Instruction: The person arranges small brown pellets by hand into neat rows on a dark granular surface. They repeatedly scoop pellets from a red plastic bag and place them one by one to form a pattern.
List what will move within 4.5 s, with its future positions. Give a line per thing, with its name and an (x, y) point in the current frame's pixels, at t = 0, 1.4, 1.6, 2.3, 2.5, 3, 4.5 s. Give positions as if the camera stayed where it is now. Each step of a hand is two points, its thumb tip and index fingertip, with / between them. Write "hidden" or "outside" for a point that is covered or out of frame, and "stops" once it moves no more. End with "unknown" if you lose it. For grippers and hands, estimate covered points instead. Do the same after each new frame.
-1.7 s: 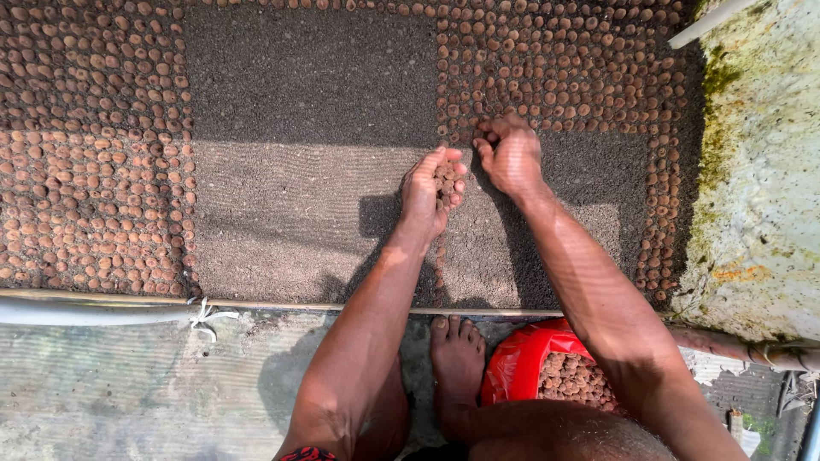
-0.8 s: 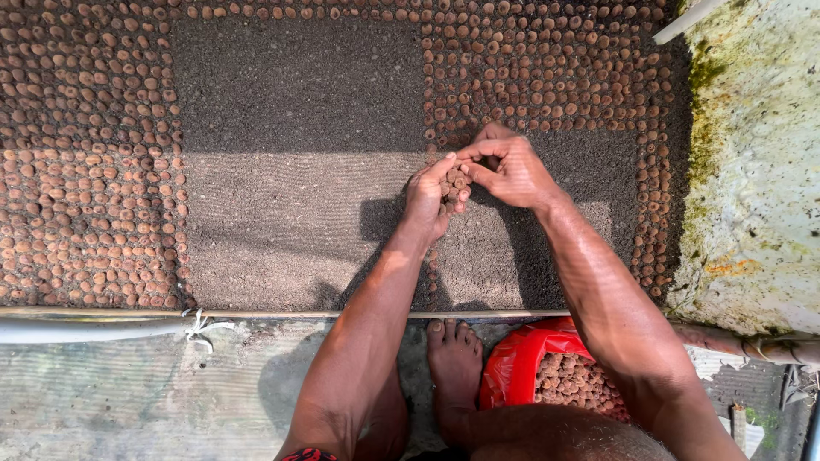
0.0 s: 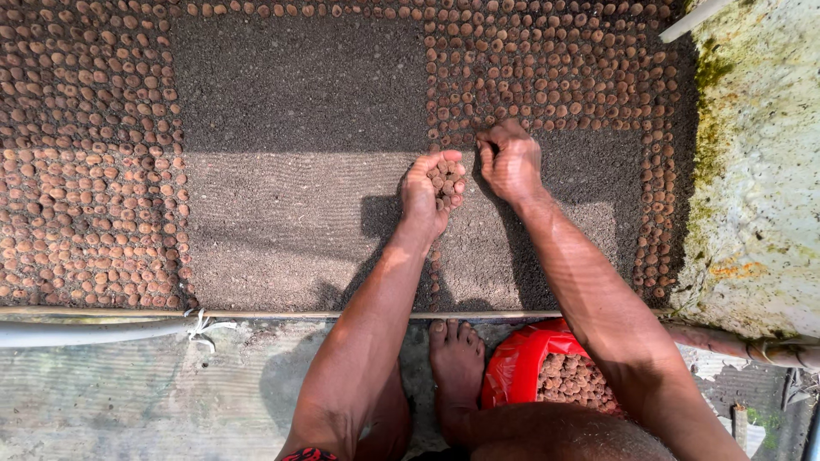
handful of brown pellets: (445, 181) (455, 186) (455, 187) (458, 185) (465, 186) (471, 184) (478, 185)
left hand: (437, 155)/(455, 155) (459, 159)/(463, 157) (460, 159)/(464, 157) (456, 153)/(469, 158) (458, 153)/(475, 160) (465, 152)/(481, 161) (467, 156)/(496, 163)
right hand: (485, 141)/(482, 137) (494, 139)/(496, 136) (496, 141)/(497, 136) (506, 137)/(505, 137) (479, 176)/(483, 165) (515, 146)/(520, 139) (528, 141)/(527, 135)

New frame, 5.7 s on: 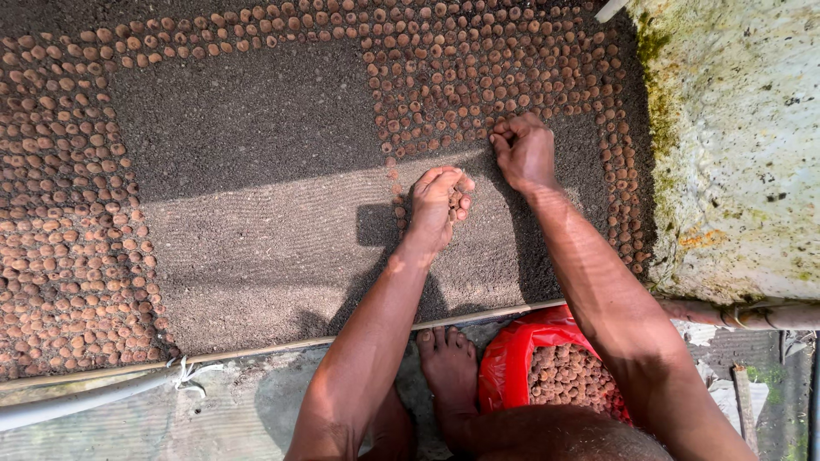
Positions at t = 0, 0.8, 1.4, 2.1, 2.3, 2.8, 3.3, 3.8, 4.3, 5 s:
handful of brown pellets: (455, 200) (458, 197) (470, 198) (461, 194) (465, 192) (476, 193) (482, 191) stops
left hand: (457, 170)/(459, 172) (452, 166)/(465, 170) (467, 162)/(488, 177) (454, 170)/(478, 166) (458, 169)/(481, 165) (470, 168)/(488, 172) (479, 166)/(488, 174) (476, 157)/(491, 171) (488, 166)/(491, 168) (492, 171)/(494, 172)
right hand: (497, 133)/(496, 130) (504, 134)/(506, 133) (499, 164)/(501, 153) (529, 137)/(528, 133) (525, 134)/(524, 134) (495, 191)/(493, 181) (536, 134)/(539, 130) (491, 183)/(494, 173) (552, 132)/(548, 124) (527, 160)/(527, 156)

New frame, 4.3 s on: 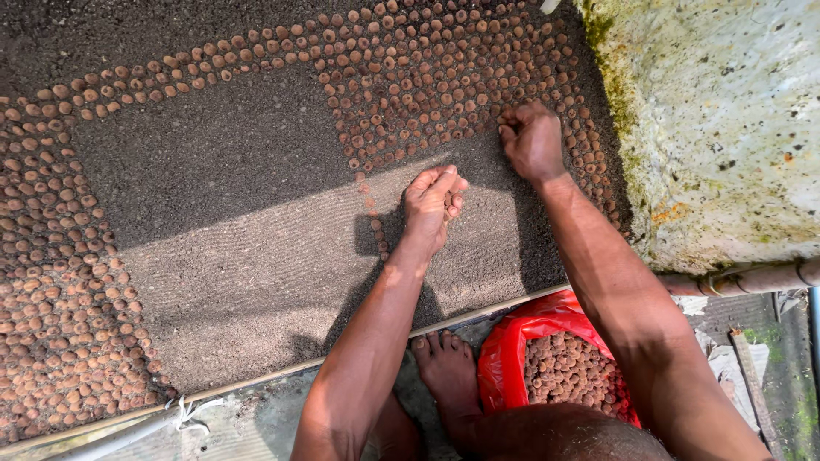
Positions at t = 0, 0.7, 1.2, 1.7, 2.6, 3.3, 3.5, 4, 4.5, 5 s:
handful of brown pellets: (448, 200) (453, 201) (448, 201) (456, 202) stops
left hand: (451, 170)/(455, 171) (457, 174)/(460, 174) (451, 178)/(454, 173) (461, 173)/(465, 177) (464, 174)/(464, 173) (477, 180)/(476, 183) (460, 174)/(474, 171) (465, 169)/(472, 181) (467, 170)/(481, 179) (460, 172)/(475, 173)
right hand: (512, 125)/(506, 119) (490, 158)/(489, 154) (524, 123)/(518, 122) (472, 189)/(472, 179) (529, 117)/(527, 116) (485, 183)/(483, 180) (515, 146)/(511, 143) (526, 131)/(519, 130) (510, 158)/(504, 157) (541, 114)/(540, 110)

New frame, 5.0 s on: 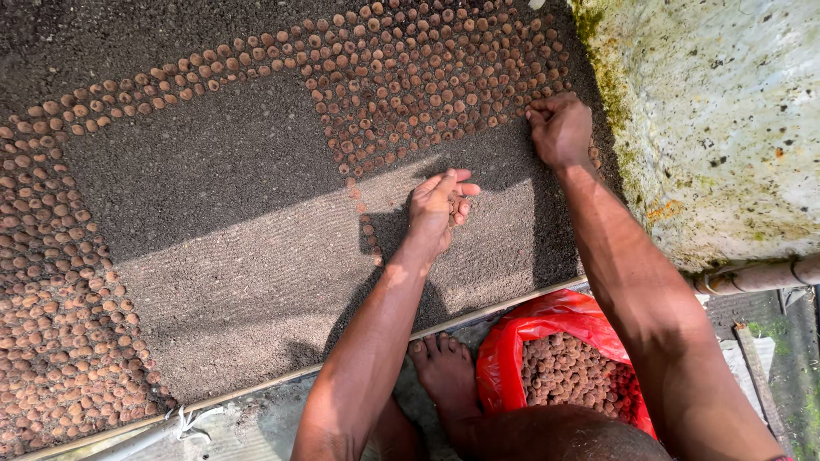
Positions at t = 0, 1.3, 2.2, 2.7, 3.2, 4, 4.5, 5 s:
handful of brown pellets: (454, 204) (455, 206) (427, 212) (409, 215) (387, 209) (360, 237) (357, 237) (351, 234)
left hand: (451, 173)/(467, 173) (449, 181)/(454, 183) (421, 182)/(433, 188) (396, 188)/(410, 189) (366, 193)/(384, 183) (339, 221)/(350, 208) (338, 220)/(347, 206) (330, 221)/(342, 204)
right hand: (534, 109)/(533, 105) (552, 114)/(542, 108) (559, 101)/(544, 90) (555, 104)/(540, 98) (412, 225)/(406, 205) (367, 251)/(359, 239) (355, 252)/(346, 242) (347, 254)/(338, 240)

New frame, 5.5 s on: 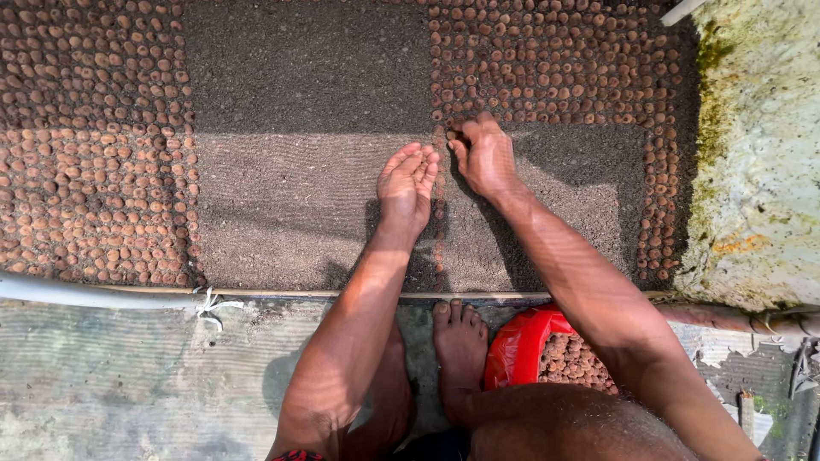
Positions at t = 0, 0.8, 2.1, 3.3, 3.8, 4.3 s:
handful of brown pellets: (418, 183) (423, 184) (447, 179) (450, 170) (460, 170) (459, 171)
left hand: (417, 153)/(416, 145) (427, 160)/(427, 148) (451, 158)/(454, 150) (466, 154)/(465, 157) (461, 152)/(471, 149) (473, 146)/(473, 156)
right hand: (457, 140)/(461, 131) (469, 145)/(470, 132) (478, 138)/(476, 134) (490, 140)/(487, 128) (504, 143)/(504, 132) (499, 147)/(493, 133)

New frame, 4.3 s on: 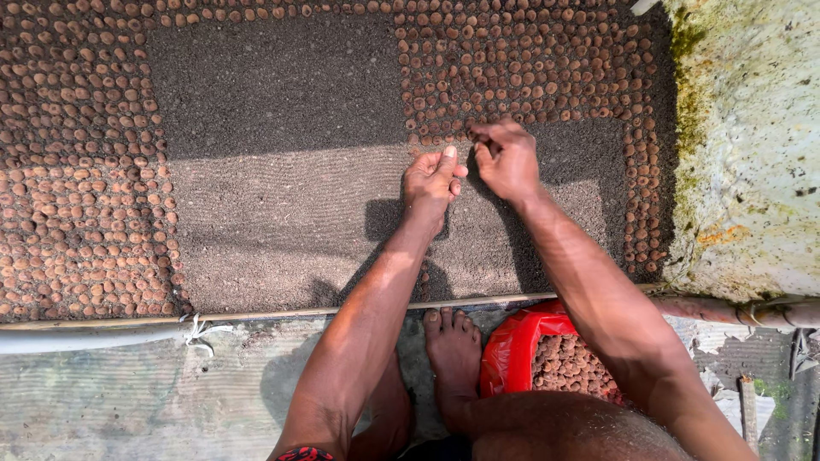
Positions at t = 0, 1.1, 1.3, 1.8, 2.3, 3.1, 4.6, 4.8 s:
handful of brown pellets: (442, 177) hidden hidden hidden (457, 179) (460, 174) hidden hidden
left hand: (453, 151)/(455, 161) (470, 151)/(470, 167) (467, 154)/(471, 165) (460, 165)/(456, 158) (455, 158)/(459, 150) (455, 156)/(469, 153) (491, 163)/(491, 164) (486, 167)/(492, 159)
right hand: (481, 149)/(474, 135) (481, 167)/(476, 153) (490, 159)/(488, 150) (497, 144)/(500, 134) (495, 160)/(488, 153) (514, 135)/(513, 131) (499, 177)/(499, 167) (518, 154)/(518, 150)

